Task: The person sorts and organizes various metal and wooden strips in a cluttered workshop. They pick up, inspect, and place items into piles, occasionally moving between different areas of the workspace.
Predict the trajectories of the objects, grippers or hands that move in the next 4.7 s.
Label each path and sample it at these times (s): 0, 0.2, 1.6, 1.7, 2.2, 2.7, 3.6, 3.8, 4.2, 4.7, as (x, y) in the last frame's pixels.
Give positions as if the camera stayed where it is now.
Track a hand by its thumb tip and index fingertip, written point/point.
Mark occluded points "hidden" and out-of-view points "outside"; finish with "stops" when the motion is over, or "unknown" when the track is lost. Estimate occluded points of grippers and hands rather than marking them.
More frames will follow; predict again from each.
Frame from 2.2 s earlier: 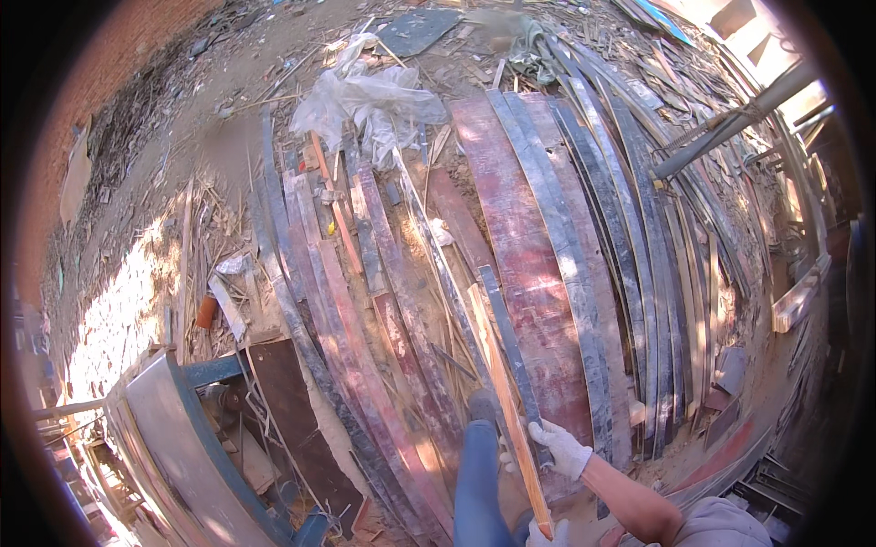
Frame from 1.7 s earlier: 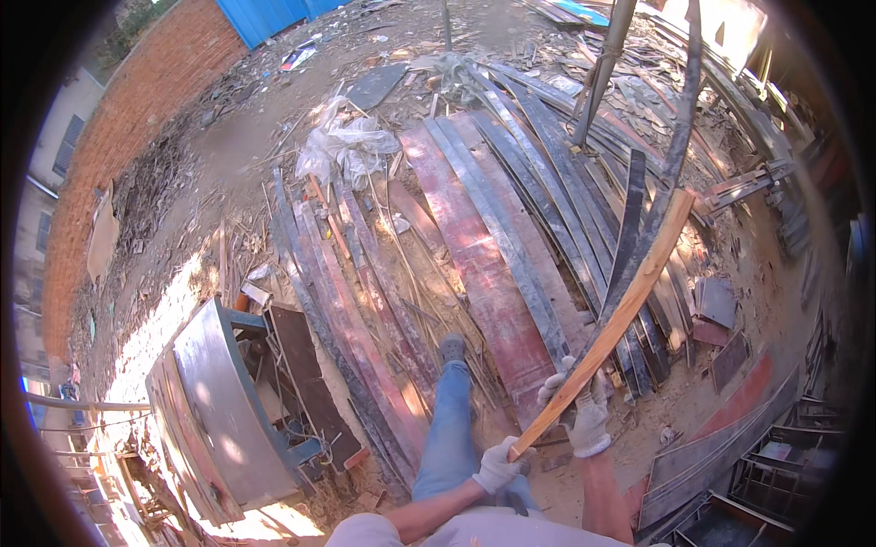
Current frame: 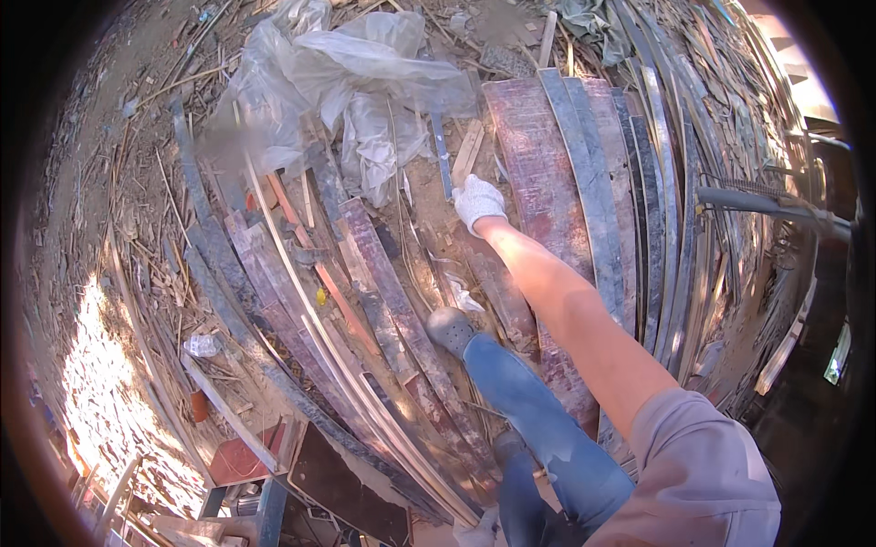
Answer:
orange-brown wooden slat: (383, 417) (410, 414) outside outside (632, 524) (652, 528) (697, 509) (721, 486) outside hidden
long dark plywood strip: (308, 315) (326, 339) (513, 539) (610, 516) (707, 468) (678, 521) (718, 499) (729, 483) (734, 460) (773, 437)
short dark blue plywood strip: hidden hidden hidden outside (608, 545) (651, 528) hidden hidden hidden hidden
dark plywood strip with white scrap: (441, 153) (430, 153) outside outside (724, 525) (714, 522) (706, 519) (729, 491) (724, 472) (771, 446)
left hand: (495, 508)/(465, 501) (499, 502)/(471, 497) outside outside outside outside (676, 536)/(677, 527) (690, 523)/(690, 511) (698, 546)/outside (734, 475)/(732, 467)
right hand: (450, 199)/(466, 197) (432, 187)/(450, 182) outside outside outside (667, 539)/(666, 533) (707, 512)/(710, 501) (718, 489)/(717, 489) (732, 462)/(733, 456) (763, 450)/(766, 442)

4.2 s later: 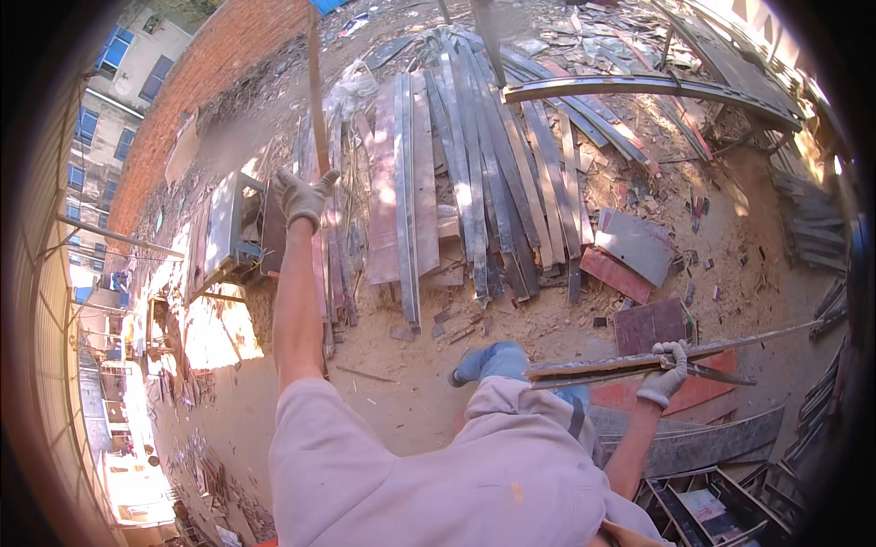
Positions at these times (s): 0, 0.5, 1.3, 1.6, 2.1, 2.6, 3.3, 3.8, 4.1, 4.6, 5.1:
long dark plywood strip: (691, 351) (804, 299) hidden hidden hidden hidden (799, 107) (811, 111) (800, 108) (793, 95) (801, 99)
short dark blue plywood strip: hidden hidden hidden (827, 159) (811, 126) (797, 102) (787, 117) (808, 126) hidden (788, 101) (777, 106)
dark plywood strip with white scrap: (657, 372) (834, 319) hidden hidden hidden hidden hidden hidden hidden hidden hidden
left hand: (335, 172)/(272, 163) (680, 363)/(674, 350) (817, 221)/(811, 228) (832, 179)/(828, 186) unknown
right hand: (675, 343)/(681, 338) (770, 304)/(776, 294) (837, 249)/(829, 243) unknown

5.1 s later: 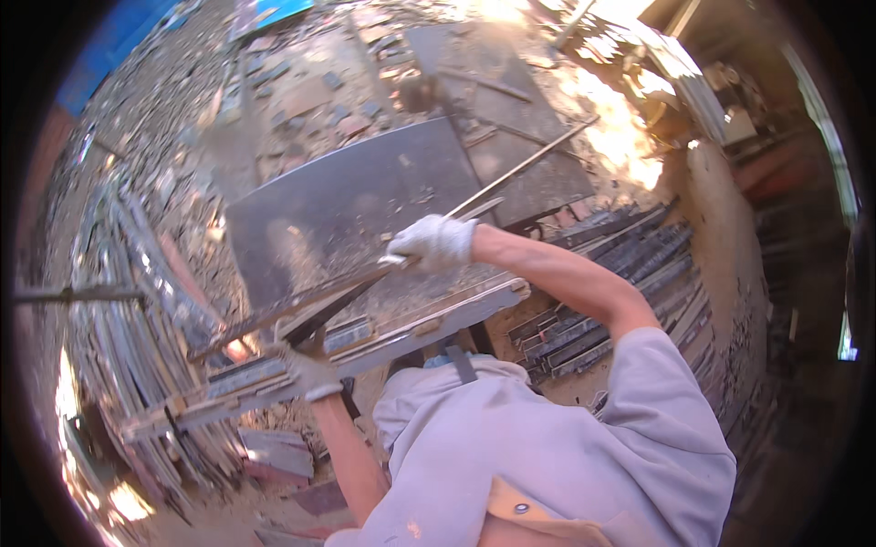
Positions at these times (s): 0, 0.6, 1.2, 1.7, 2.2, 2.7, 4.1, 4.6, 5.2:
long dark plywood strip: (479, 196) (455, 210) (449, 219) (481, 236) (530, 264) (467, 294) (535, 262) (532, 259) (618, 184)
short dark blue plywood strip: (353, 293) (378, 233) (386, 243) stops
dark plywood strip with white scrap: (335, 284) (304, 266) (334, 264) stops
sliding saw table with fence: (356, 226) (356, 226) (356, 226) (356, 226) (356, 226) (356, 226) (363, 215) (369, 202) (378, 195)
left hand: (285, 340)/(287, 318) (250, 360)/(257, 349) (175, 429)/(187, 426) (160, 303)/(159, 264) (355, 301)/(369, 287) (435, 327)/(406, 294) (446, 330)/(446, 289) stops
right hand: (410, 266)/(402, 259) (365, 264)/(361, 242) (378, 300)/(366, 254) unknown

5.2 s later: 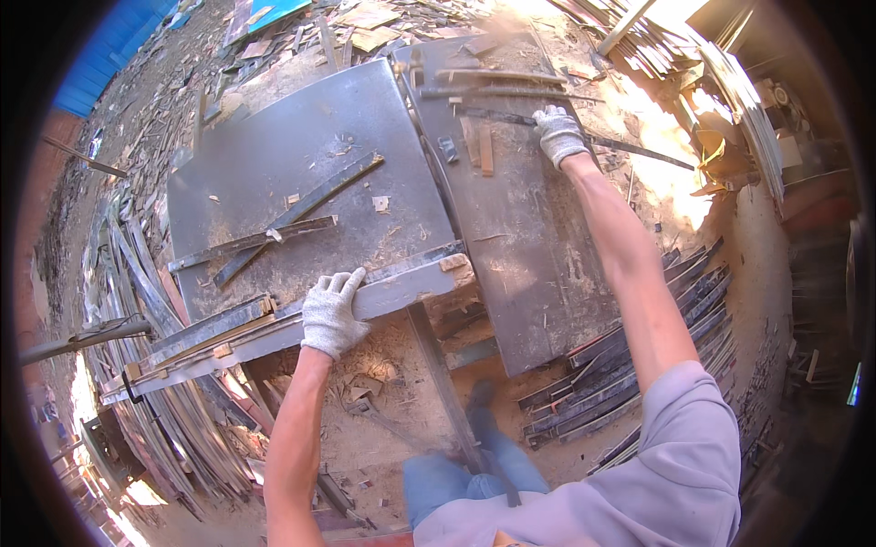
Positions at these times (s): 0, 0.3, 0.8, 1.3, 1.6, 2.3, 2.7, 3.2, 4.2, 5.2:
long dark plywood strip: (589, 137) (525, 171) (440, 226) (446, 240) (479, 229) (458, 228) (502, 225) (391, 266) (417, 248) (318, 304)
sliding saw table with fence: (308, 185) (303, 211) (302, 218) (304, 220) (314, 210) (306, 197) (302, 209) (301, 217) (310, 202) (303, 220)
left hand: (360, 324)/(359, 274) (370, 322)/(362, 274) (374, 325)/(365, 283) (373, 331)/(364, 282) (367, 332)/(361, 286) (367, 311)/(356, 270) (373, 316)/(359, 274) (372, 326)/(367, 279) (366, 313)/(354, 260) (382, 331)/(368, 279)
right hand: (537, 136)/(531, 131) (543, 181)/(526, 163) (375, 267)/(372, 262) (361, 277)/(357, 275) (418, 243)/(403, 225) (558, 202)/(554, 196) (552, 240)/(541, 219) (402, 264)/(395, 261) (519, 218)/(510, 206) (327, 255)/(322, 230)

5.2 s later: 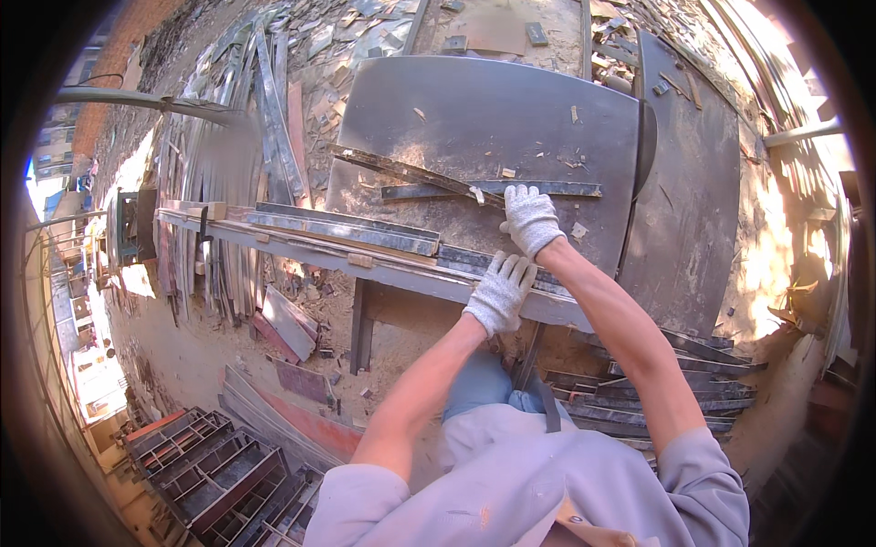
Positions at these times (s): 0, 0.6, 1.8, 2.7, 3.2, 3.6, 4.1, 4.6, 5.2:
short dark blue plywood strip: (490, 189) (490, 189) (490, 189) (490, 189) (490, 189) (490, 189) (481, 207) (492, 168) (538, 287)
dark plywood strip with white scrap: (427, 176) (507, 205) (573, 289) (588, 291) (567, 283) (549, 297) (471, 278) hidden hidden
sliding saw table with fence: (486, 157) (486, 163) (487, 164) (498, 147) (506, 149) (486, 164) (476, 178) stops
left hand: (514, 315)/(529, 270) (514, 318)/(527, 268) (507, 315)/(530, 266) (512, 289)/(535, 248) (518, 296)/(543, 254) (514, 320)/(538, 272) (519, 333)/(540, 282) (426, 202)/(418, 195) (503, 308)/(513, 241)
right hand: (504, 222)/(511, 197) (616, 303)/(609, 292) (637, 320)/(640, 303) (654, 298)/(653, 288) (632, 419)/(630, 426) (680, 251)/(681, 229) (573, 228)/(575, 218) (601, 188)/(606, 146) (601, 307)/(610, 296)

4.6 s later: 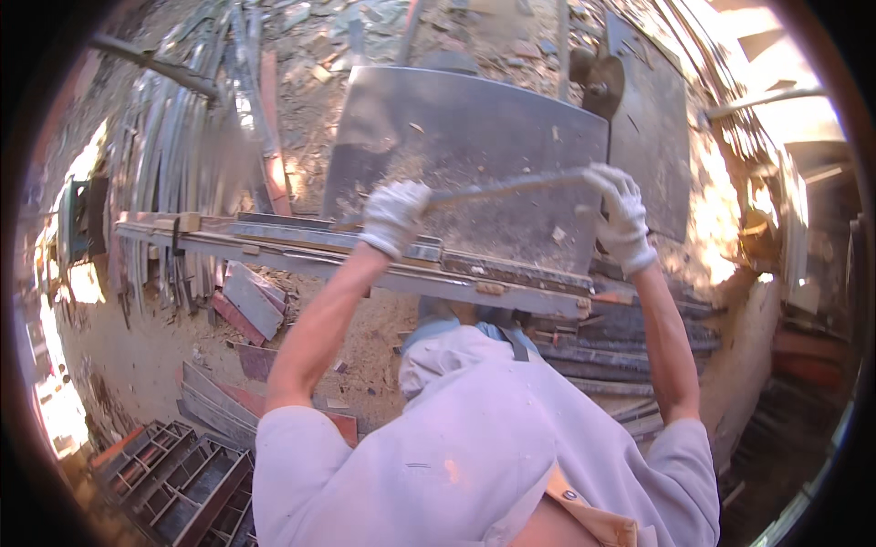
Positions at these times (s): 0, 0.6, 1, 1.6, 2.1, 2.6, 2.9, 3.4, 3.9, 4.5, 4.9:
short dark blue plywood strip: (500, 187) (525, 273) hidden hidden hidden hidden hidden hidden hidden hidden hidden
bundle of short cut strips: hidden hidden (589, 251) (300, 335) (281, 326) (275, 308) (292, 281) (513, 379) (568, 508) (591, 533) hidden
bundle of longer dark strips: (335, 235) (335, 235) (335, 235) (323, 238) (321, 236) (328, 241) (352, 223) (551, 359) (569, 494) (485, 530) (494, 540)
left hand: (429, 205)/(422, 199) (496, 292)/(503, 234) (569, 260)/(576, 240) (286, 320)/(281, 317) (269, 310)/(267, 307) (262, 291)/(262, 287) (282, 263)/(287, 252) (522, 378)/(550, 365) (562, 512)/(571, 506) (578, 528)/(583, 529) (559, 489)/(564, 481)
right hand: (586, 205)/(596, 174) (573, 285)/(580, 273) (683, 251)/(666, 234) (405, 270)/(410, 224) (411, 286)/(421, 257) (425, 278)/(416, 264) (440, 326)/(430, 297) (468, 450)/(495, 425) (489, 511)/(504, 502) (469, 540)/(469, 533) outside

